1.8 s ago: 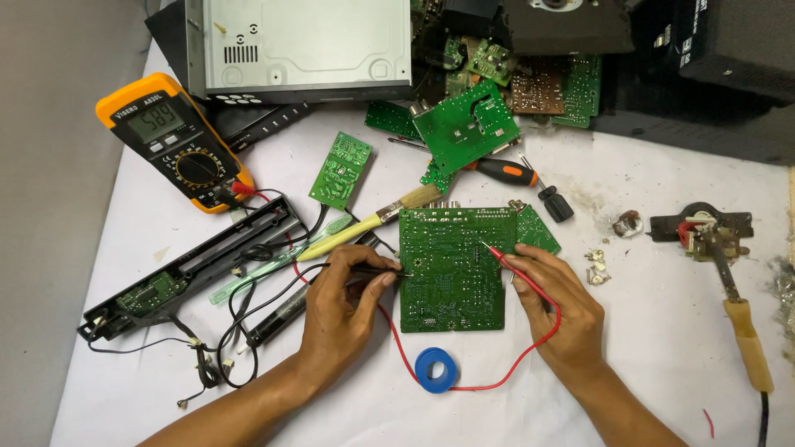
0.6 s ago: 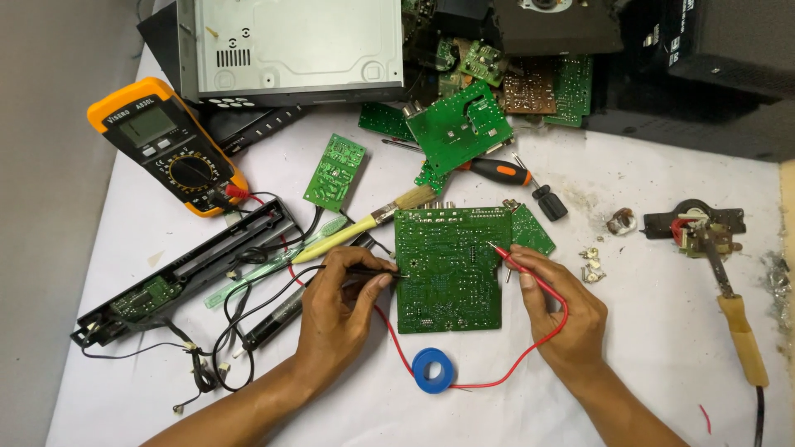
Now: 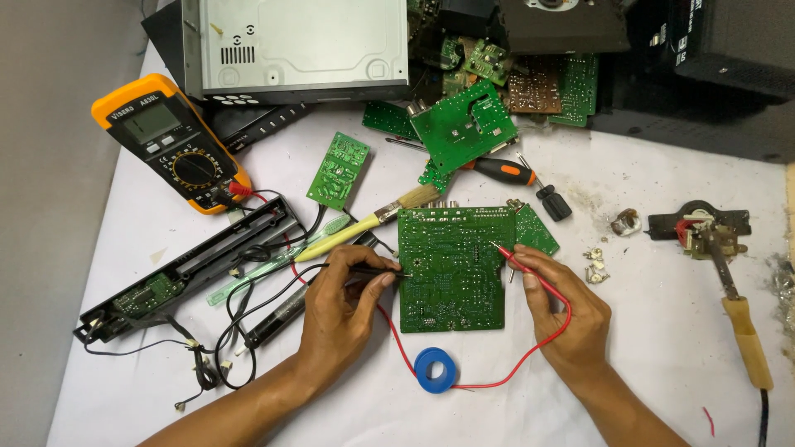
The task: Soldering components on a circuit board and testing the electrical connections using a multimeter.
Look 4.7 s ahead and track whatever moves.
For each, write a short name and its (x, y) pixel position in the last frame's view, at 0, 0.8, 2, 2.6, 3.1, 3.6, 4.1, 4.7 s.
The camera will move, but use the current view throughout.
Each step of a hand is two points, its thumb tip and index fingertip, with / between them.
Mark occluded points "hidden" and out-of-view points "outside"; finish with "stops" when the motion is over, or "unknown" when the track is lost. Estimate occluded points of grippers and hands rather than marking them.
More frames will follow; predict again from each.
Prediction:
red multimeter probe: (519, 264) (515, 266) (514, 264) (513, 264) (514, 265) (507, 273) (493, 235) (488, 239)
right hand: (529, 272)/(516, 259) (524, 274)/(510, 260) (526, 275)/(511, 259) (525, 276)/(513, 259) (525, 275)/(512, 261) (504, 277)/(505, 265) (489, 233)/(484, 227) (477, 236)/(475, 233)

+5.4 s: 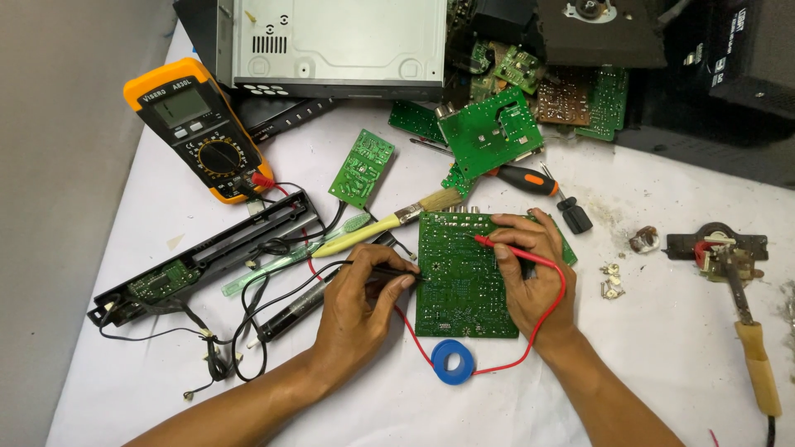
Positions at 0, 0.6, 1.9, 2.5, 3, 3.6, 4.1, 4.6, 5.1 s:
red multimeter probe: (511, 248) (506, 251) (502, 257) (501, 258) (501, 259) (499, 259) (499, 257) (492, 266) (492, 267)
right hand: (500, 245)/(496, 242) (496, 250)/(492, 243) (490, 259)/(485, 245) (490, 258)/(487, 248) (490, 257)/(486, 250) (489, 258)/(486, 250) (490, 256)/(489, 248) (481, 265)/(475, 260) (482, 265)/(477, 259)

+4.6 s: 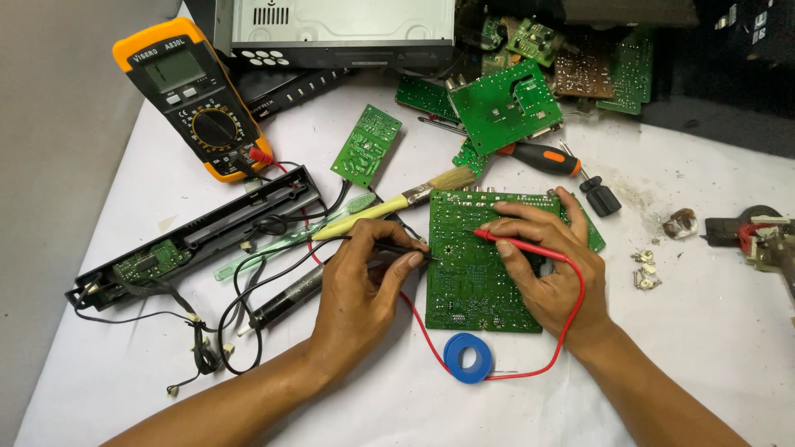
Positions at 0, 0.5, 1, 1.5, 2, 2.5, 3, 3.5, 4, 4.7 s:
red multimeter probe: (512, 242) (512, 243) (511, 247) (501, 250) (501, 251) (501, 252) (501, 251) (499, 253) (509, 256) (506, 256)
right hand: (499, 241)/(492, 237) (500, 241)/(494, 236) (499, 247)/(495, 239) (488, 253)/(481, 239) (487, 254)/(481, 239) (487, 254)/(480, 240) (488, 253)/(480, 239) stops

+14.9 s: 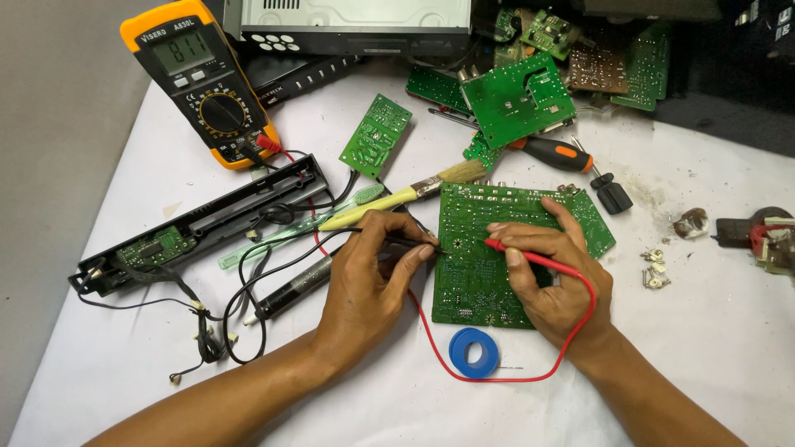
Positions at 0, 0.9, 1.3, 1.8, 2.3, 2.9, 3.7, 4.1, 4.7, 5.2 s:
red multimeter probe: (524, 255) (523, 254) (522, 253) (519, 251) (515, 252) (512, 251) (514, 253) (510, 251) (509, 251) (536, 256)
right hand: (512, 249)/(508, 246) (509, 250)/(504, 245) (510, 250)/(504, 245) (506, 248)/(501, 241) (502, 250)/(495, 242) (498, 253)/(490, 241) (501, 250)/(492, 243) (496, 253)/(489, 241) (494, 251)/(486, 242) (523, 252)/(520, 248)

